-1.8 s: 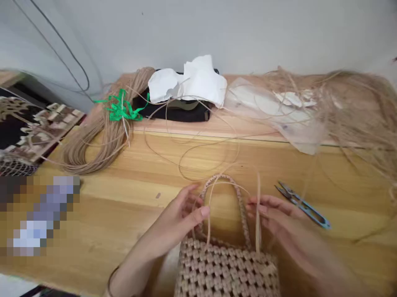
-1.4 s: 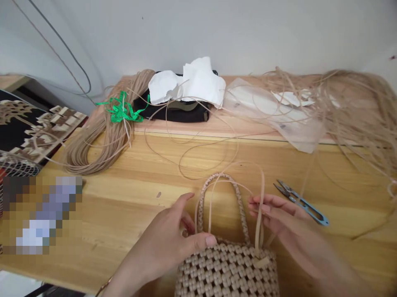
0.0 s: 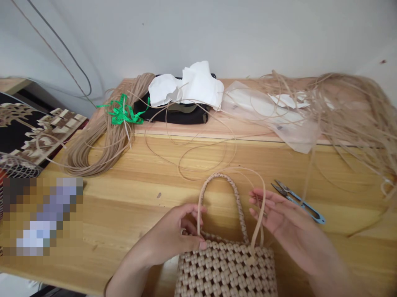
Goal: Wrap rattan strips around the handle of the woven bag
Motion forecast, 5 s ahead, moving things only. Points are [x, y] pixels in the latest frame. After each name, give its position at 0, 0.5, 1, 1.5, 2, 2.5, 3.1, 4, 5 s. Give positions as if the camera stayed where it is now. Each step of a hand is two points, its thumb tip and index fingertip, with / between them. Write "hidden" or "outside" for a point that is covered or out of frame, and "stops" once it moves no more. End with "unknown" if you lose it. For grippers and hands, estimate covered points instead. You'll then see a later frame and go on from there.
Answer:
looped rattan handle strips: [237, 168] [245, 184] [241, 178] [240, 173] [243, 181] [245, 190] [245, 187] [253, 200] [232, 168]
left hand: [208, 244]/[208, 214] [208, 250]/[207, 210] [207, 253]/[207, 208] [207, 252]/[207, 209] [207, 252]/[206, 209] [206, 255]/[206, 210] [206, 255]/[205, 208] [206, 230]/[209, 208] [208, 223]/[206, 203]
right hand: [265, 198]/[258, 192] [266, 193]/[258, 188] [262, 216]/[257, 210] [256, 227]/[249, 217] [254, 222]/[248, 208] [252, 233]/[241, 215] [257, 241]/[241, 216] [258, 270]/[246, 216] [249, 250]/[245, 217]

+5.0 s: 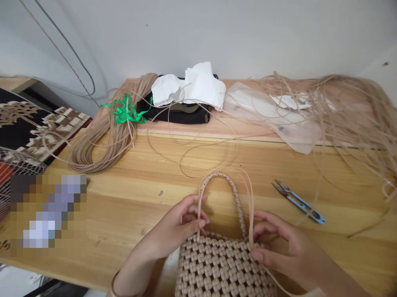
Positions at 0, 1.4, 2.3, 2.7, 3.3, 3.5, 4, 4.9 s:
looped rattan handle strips: [233, 167] [235, 166] [237, 166] [242, 172] [242, 183] [244, 168] [237, 167] [238, 177]
left hand: [209, 220]/[207, 201] [204, 221]/[203, 192] [202, 245]/[202, 207] [204, 243]/[204, 225] [205, 244]/[204, 220] [205, 242]/[204, 219] [208, 238]/[209, 220] [202, 234]/[203, 229]
right hand: [249, 248]/[245, 216] [198, 242]/[203, 239] [197, 238]/[204, 241] [213, 220]/[219, 237] [257, 274]/[250, 254] [254, 243]/[252, 253] [255, 246]/[251, 251] [198, 224]/[199, 223]

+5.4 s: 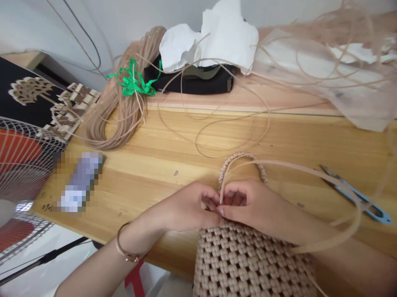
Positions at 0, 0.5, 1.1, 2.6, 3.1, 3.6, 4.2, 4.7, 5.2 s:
woven rattan bag: [249, 262] [248, 262] [250, 260] [249, 253] [250, 254] [247, 253] [249, 254] stops
looped rattan handle strips: [282, 163] [283, 153] [279, 149] [262, 142] [259, 141] [265, 144] [266, 143] [262, 146] [264, 144]
right hand: [220, 209]/[222, 211] [222, 213]/[222, 215] [228, 204]/[224, 206] [258, 146]/[250, 146] [263, 144]/[255, 138] unknown

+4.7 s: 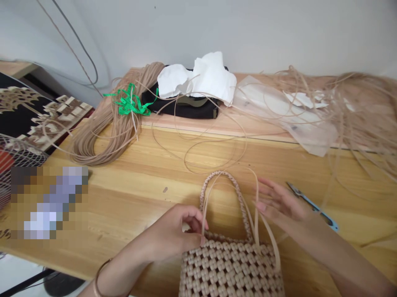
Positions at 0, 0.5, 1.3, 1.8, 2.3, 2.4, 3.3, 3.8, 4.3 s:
woven rattan bag: [231, 266] [231, 266] [231, 263] [231, 264] [230, 264] [230, 264] [231, 261] [233, 254] [228, 274]
looped rattan handle strips: [239, 166] [241, 164] [237, 163] [238, 162] [238, 163] [238, 163] [236, 162] [231, 159] [244, 174]
right hand: [256, 199]/[256, 180] [258, 194]/[249, 184] [251, 179]/[249, 168] [271, 241]/[261, 222] [264, 251]/[263, 259] [263, 250]/[261, 256] [244, 190]/[244, 194] [244, 174]/[240, 178] [257, 198]/[251, 202]

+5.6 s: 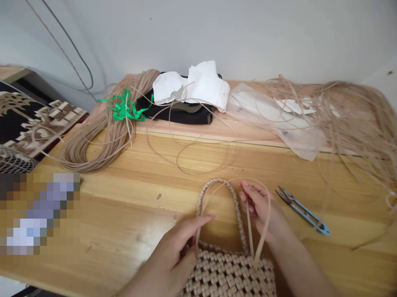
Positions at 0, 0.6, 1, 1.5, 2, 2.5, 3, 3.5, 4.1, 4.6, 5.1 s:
woven rattan bag: [228, 274] [225, 272] [226, 272] [226, 271] [227, 269] [227, 264] [226, 265] [225, 264] [225, 265] [225, 266] [223, 268]
looped rattan handle strips: [237, 179] [223, 179] [222, 177] [222, 177] [221, 177] [219, 178] [218, 178] [219, 178] [221, 177] [224, 177] [220, 179]
left hand: [197, 246]/[207, 215] [195, 246]/[203, 210] [196, 246]/[202, 207] [195, 248]/[203, 211] [192, 250]/[203, 212] [193, 252]/[205, 215] [192, 249]/[203, 214] [194, 248]/[205, 213] [194, 247]/[199, 202] [194, 245]/[198, 200] [194, 246]/[199, 209]
right hand: [240, 181]/[238, 188] [235, 184]/[232, 184] [232, 181]/[231, 182] [233, 179]/[231, 187] [232, 180]/[227, 180] [230, 180]/[226, 185] [229, 179]/[230, 193] [232, 178]/[229, 190] [232, 180]/[225, 186] [236, 178]/[230, 185] [217, 191]/[210, 186]

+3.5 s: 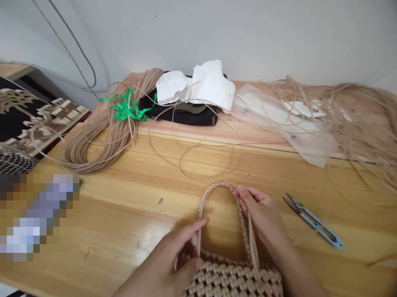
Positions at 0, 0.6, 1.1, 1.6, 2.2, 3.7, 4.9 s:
looped rattan handle strips: [224, 183] [226, 183] [229, 183] [225, 185] [206, 215] [215, 184] [216, 182]
left hand: [197, 260]/[208, 221] [198, 258]/[203, 209] [198, 256]/[202, 207] [197, 258]/[202, 216] [198, 257]/[202, 229] [195, 255]/[205, 254] [210, 182]/[208, 190]
right hand: [238, 185]/[234, 196] [238, 187]/[230, 192] [243, 184]/[236, 191] [222, 199]/[215, 192] [202, 213]/[207, 216] [212, 184]/[218, 193] [215, 181]/[215, 187]

